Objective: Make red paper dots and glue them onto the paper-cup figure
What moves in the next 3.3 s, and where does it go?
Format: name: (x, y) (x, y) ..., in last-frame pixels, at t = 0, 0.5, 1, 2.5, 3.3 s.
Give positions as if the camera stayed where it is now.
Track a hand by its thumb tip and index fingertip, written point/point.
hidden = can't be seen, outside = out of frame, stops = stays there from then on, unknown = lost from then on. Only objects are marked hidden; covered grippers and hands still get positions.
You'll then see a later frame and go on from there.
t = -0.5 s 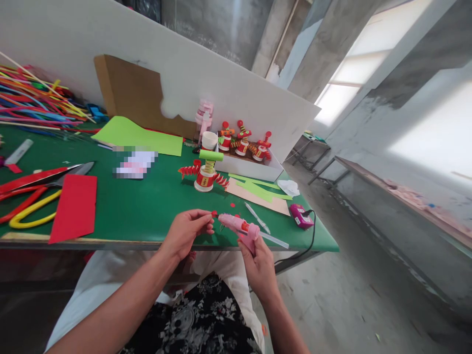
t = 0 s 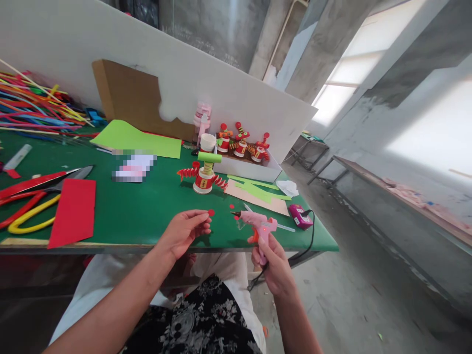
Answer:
pink hot glue gun: (260, 225) (288, 224) (283, 223) stops
red paper dot: (211, 212) (215, 215) (217, 222) (202, 215) (213, 213)
left hand: (213, 215)/(209, 214) (211, 220)/(212, 217) (219, 226)/(215, 223) (205, 217)/(199, 217) (198, 211)/(194, 209)
right hand: (260, 235)/(254, 238) (288, 228)/(283, 235) (285, 227)/(281, 236) (204, 220)/(202, 221) (213, 216)/(215, 221)

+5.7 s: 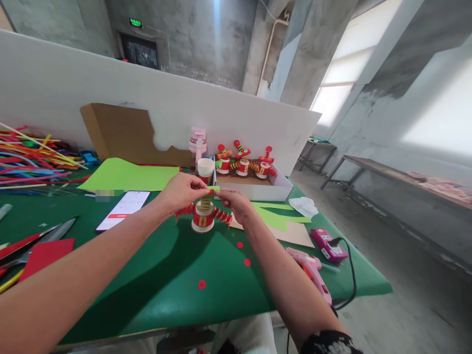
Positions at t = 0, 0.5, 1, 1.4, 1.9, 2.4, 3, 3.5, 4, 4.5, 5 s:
left hand: (212, 191)/(209, 195) (211, 191)/(208, 195) (212, 192)/(209, 196) (211, 192)/(209, 196) (195, 176)/(197, 174) (217, 185)/(212, 188) (218, 191)/(212, 184) (180, 198)/(176, 201) (173, 279)/(180, 272) (190, 288)/(195, 290) (207, 277)/(200, 278)
right hand: (212, 190)/(217, 190) (213, 192)/(217, 193) (213, 191)/(217, 193) (210, 192)/(213, 197) (211, 192)/(212, 194) (210, 191)/(210, 192) (210, 187)/(211, 192) (238, 188)/(233, 200) (246, 265)/(225, 301) (257, 262)/(229, 290) (247, 261)/(225, 289)

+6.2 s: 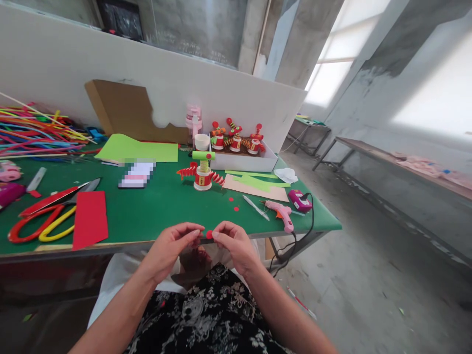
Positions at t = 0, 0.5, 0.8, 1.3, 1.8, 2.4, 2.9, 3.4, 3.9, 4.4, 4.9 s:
pink hot glue gun: (282, 212) (282, 212) (282, 212) (281, 208) (261, 206) (226, 216) (223, 218) (223, 218) (226, 217) (222, 217) (221, 218)
red paper dot: (209, 235) (208, 234) (198, 219) (194, 215) stops
left hand: (203, 230)/(203, 229) (209, 235)/(206, 238) (200, 222)/(194, 223) (198, 217)/(192, 219) (193, 212)/(190, 216) stops
right hand: (210, 233)/(215, 237) (207, 233)/(212, 239) (263, 217)/(262, 219) (285, 217)/(289, 220) (260, 213)/(256, 214) (218, 229)/(218, 225) (219, 230)/(216, 228) (220, 229)/(216, 227) (220, 228)/(217, 221) (219, 228)/(215, 217) (218, 229)/(214, 218)

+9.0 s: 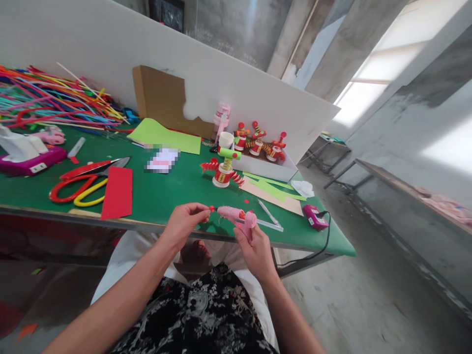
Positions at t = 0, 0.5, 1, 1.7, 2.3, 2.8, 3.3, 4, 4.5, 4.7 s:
pink hot glue gun: (240, 218) (241, 219) (241, 218) (240, 217) (250, 216) (250, 217) (248, 219) (246, 219) (253, 216) (254, 215)
right hand: (236, 228)/(232, 217) (236, 229)/(232, 219) (237, 228)/(232, 219) (237, 228)/(233, 218) (249, 222)/(244, 231) (251, 220)/(241, 230) (245, 225)/(240, 233) (242, 229)/(238, 234) (253, 222)/(244, 229) (255, 219)/(245, 224)

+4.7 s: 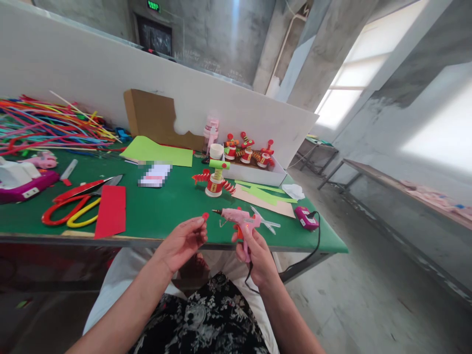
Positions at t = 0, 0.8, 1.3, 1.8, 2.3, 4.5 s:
pink hot glue gun: (243, 220) (297, 225) stops
red paper dot: (205, 216) (180, 206) (197, 195) (205, 175) (210, 179) (211, 159)
left hand: (208, 220)/(204, 219) (185, 210)/(178, 207) (200, 197)/(193, 200) (210, 172)/(204, 178) (215, 176)/(210, 184) (213, 158)/(209, 159)
right hand: (243, 224)/(236, 230) (292, 223)/(295, 237) (276, 212)/(275, 219) (208, 177)/(208, 180) (212, 180)/(212, 183) unknown

